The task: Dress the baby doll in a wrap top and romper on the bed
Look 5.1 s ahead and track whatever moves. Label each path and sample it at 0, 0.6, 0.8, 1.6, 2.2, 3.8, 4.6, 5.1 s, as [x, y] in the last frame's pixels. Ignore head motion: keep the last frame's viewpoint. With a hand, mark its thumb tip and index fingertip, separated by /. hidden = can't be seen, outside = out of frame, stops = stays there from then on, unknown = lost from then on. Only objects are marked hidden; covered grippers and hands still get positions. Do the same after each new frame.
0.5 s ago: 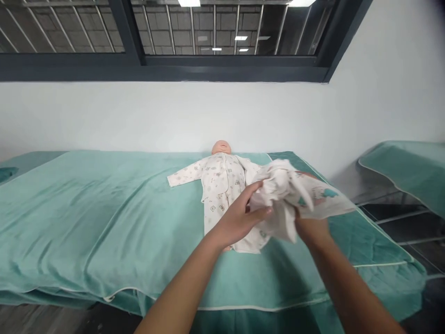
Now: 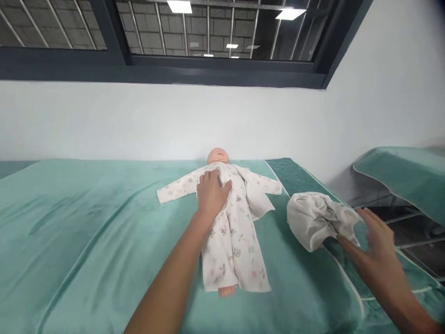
crumpled white baby garment with teal print: [318, 220] [322, 209] stops
white patterned wrap top: [226, 184] [191, 193] [187, 202] [190, 200] [192, 202] [255, 195] [251, 192] [250, 195]
baby doll in printed romper: [228, 215] [228, 215] [225, 210] [227, 213] [236, 211] [220, 216] [212, 205] [217, 213]
left hand: [228, 183]/[221, 174] [179, 174]/[180, 171] [199, 175]/[200, 170] [181, 180]/[185, 178] [174, 190]/[174, 178] [245, 182]/[247, 182] [227, 169]/[234, 166] [239, 173]/[241, 167]
right hand: [337, 230]/[347, 209] [207, 169]/[206, 165] [201, 175]/[202, 174] [192, 186]/[196, 182] [197, 179]/[201, 174] [254, 175]/[253, 173] [267, 174]/[266, 172] [261, 173]/[258, 167]

